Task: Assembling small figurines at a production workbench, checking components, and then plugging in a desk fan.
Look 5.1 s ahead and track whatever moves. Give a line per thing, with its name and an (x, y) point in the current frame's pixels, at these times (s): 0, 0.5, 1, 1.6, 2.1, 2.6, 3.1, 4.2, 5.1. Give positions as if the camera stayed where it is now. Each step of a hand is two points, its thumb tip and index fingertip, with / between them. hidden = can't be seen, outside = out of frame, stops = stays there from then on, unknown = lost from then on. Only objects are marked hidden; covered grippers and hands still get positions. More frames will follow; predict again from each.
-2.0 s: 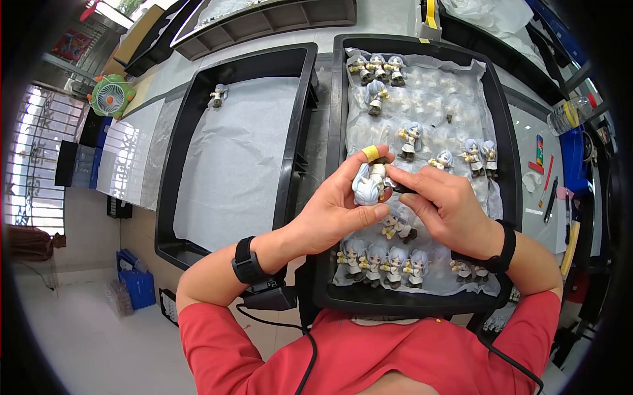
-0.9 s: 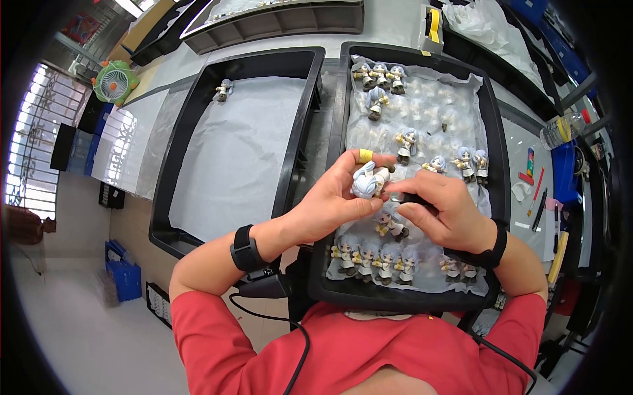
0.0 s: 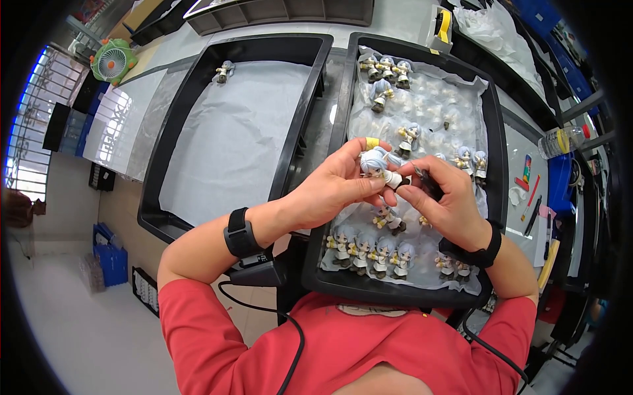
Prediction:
blue-haired figurine: (383, 169) (385, 174) (384, 169) (378, 165) (374, 162) (374, 163) (376, 162) (374, 170) (442, 187)
black pen-shaped tool with metal tip: (428, 184) (431, 203) (425, 171) (412, 178) (402, 178) (393, 180) (395, 178) (527, 167) (516, 198)
left hand: (386, 177)/(392, 150) (374, 151)/(396, 157) (370, 140)/(392, 157) (365, 140)/(389, 145) (360, 140)/(387, 142) (360, 143)/(386, 143) (360, 142)/(386, 142) (359, 133)/(393, 154) (413, 118)/(448, 135)
right hand: (407, 192)/(408, 170) (411, 208)/(402, 196) (427, 179)/(416, 164) (412, 187)/(400, 160) (411, 190)/(397, 161) (406, 191)/(395, 165) (408, 184)/(396, 162) (526, 153)/(522, 129) (469, 217)/(477, 176)

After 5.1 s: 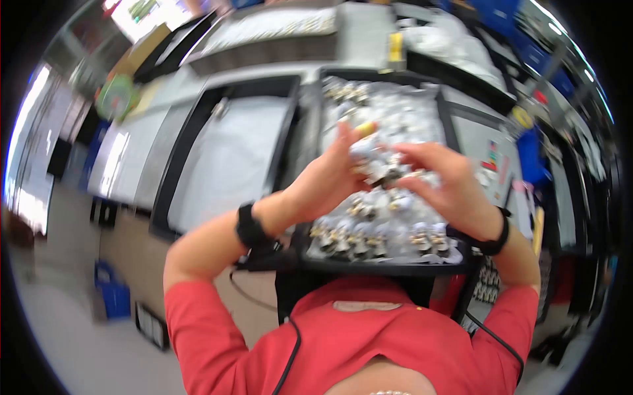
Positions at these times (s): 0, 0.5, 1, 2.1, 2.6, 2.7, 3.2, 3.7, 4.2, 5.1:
blue-haired figurine: (376, 163) (481, 212) (570, 146) hidden hidden hidden hidden hidden hidden hidden
black pen-shaped tool with metal tip: (474, 175) (467, 192) (467, 192) (467, 192) (467, 192) (467, 192) (467, 192) hidden hidden hidden
left hand: (337, 118)/(380, 130) (489, 221)/(479, 184) (365, 153)/(363, 140) unknown
right hand: (406, 181)/(398, 147) (486, 229)/(495, 206) (567, 156)/(572, 155) (595, 205)/(592, 193) unknown

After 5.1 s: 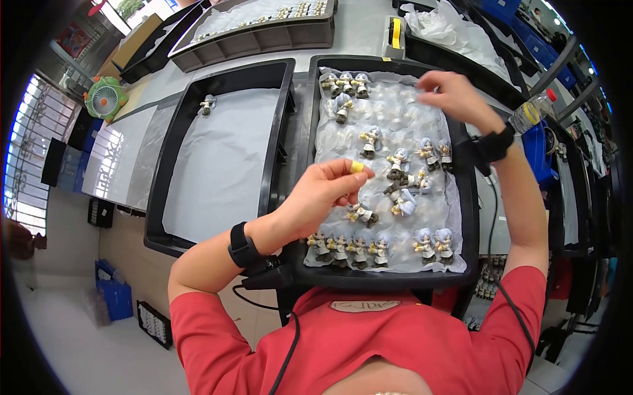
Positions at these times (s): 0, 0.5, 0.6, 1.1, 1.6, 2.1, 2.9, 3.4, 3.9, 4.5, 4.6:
blue-haired figurine: (370, 141) (368, 135) (358, 141) (360, 138) (354, 135) (351, 140) (347, 141) (349, 137) stops
left hand: (362, 176)/(369, 174) (349, 150)/(346, 137) (354, 151)/(358, 140) (358, 153)/(367, 142) (350, 147)/(365, 133) (343, 134)/(362, 134) (353, 154)/(354, 126) (340, 138)/(338, 122) (325, 128)/(338, 121) (330, 132)/(338, 124) (333, 132)/(344, 125)
right hand: (425, 100)/(424, 88) (373, 148)/(366, 121) (366, 153)/(355, 121) (369, 157)/(353, 113) (363, 172)/(357, 100) (361, 169)/(351, 109) (363, 170)/(349, 116) (360, 168)/(359, 105) (360, 169)/(360, 103) (361, 168)/(361, 100) (359, 169)/(358, 104)

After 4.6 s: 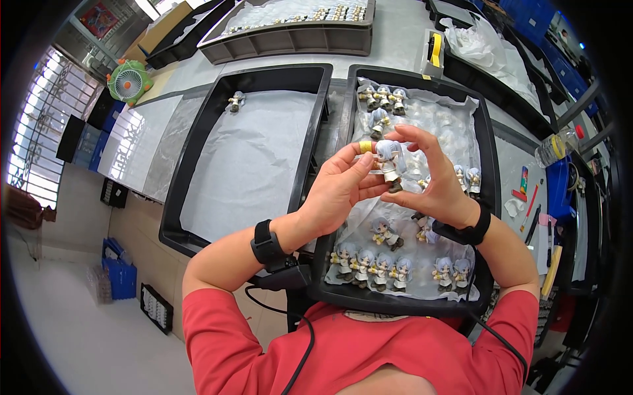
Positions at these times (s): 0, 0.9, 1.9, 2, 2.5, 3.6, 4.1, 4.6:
blue-haired figurine: (391, 165) (385, 167) (257, 101) (251, 99) stops
blue-haired figurine: (379, 122) (379, 122) (379, 122) (379, 122) (383, 125) (389, 168) (384, 171) (386, 173)
left hand: (370, 153)/(380, 146) (371, 151)/(394, 139) (258, 96)/(250, 91) (255, 99)/(246, 94) (333, 70)/(334, 58) (377, 150)/(385, 142) (370, 151)/(376, 145) (373, 152)/(375, 145)
right hand: (392, 194)/(400, 129) (385, 208)/(393, 127) (412, 148)/(422, 105) (408, 149)/(412, 118) (384, 122)/(387, 106) (393, 201)/(392, 141) (391, 198)/(386, 145) (391, 201)/(385, 146)

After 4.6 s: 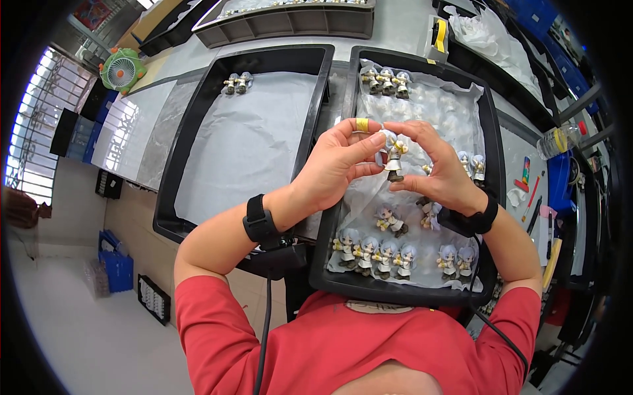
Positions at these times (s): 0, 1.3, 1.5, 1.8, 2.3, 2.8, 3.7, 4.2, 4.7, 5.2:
blue-haired figurine: (393, 156) (388, 158) (387, 162) (394, 156) (397, 150) (394, 151) (391, 146) stops
left hand: (379, 134)/(381, 127) (399, 147)/(386, 130) (394, 148)/(386, 130) (383, 139)/(384, 124) (380, 133)/(392, 127) (382, 135)/(402, 126) (379, 127)/(401, 117) (376, 126)/(398, 113) (376, 129)/(401, 115) (376, 125)/(397, 109)
right hand: (397, 186)/(392, 128) (395, 185)/(388, 130) (396, 185)/(387, 131) (400, 180)/(398, 119) (403, 177)/(408, 113) (394, 184)/(418, 102) (400, 176)/(407, 144) (402, 175)/(410, 167) (402, 177)/(410, 166) (407, 173)/(416, 161)

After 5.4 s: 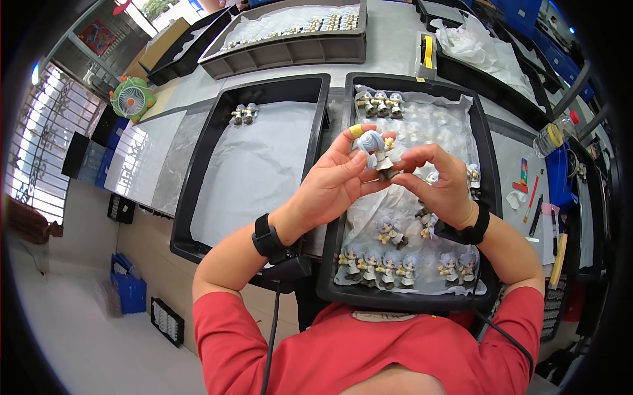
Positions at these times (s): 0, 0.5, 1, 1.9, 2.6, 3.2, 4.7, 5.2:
blue-haired figurine: (378, 154) (374, 156) (373, 161) (369, 160) (377, 158) (351, 159) (341, 156) (348, 161)
flat black craft knife: (536, 215) (536, 215) (536, 215) (536, 215) (471, 120) (396, 146) (395, 171) (397, 154)
left hand: (365, 150)/(375, 125) (380, 174)/(376, 132) (384, 180)/(380, 142) (374, 176)/(370, 145) (389, 175)/(381, 145) (367, 178)/(360, 132) (357, 167)/(345, 135) (362, 173)/(353, 137)
right hand: (400, 179)/(408, 160) (407, 168)/(408, 151) (405, 168)/(403, 153) (510, 200)/(512, 197) (481, 107)/(460, 102) (406, 143)/(395, 148) (403, 175)/(386, 142) (406, 166)/(393, 155)

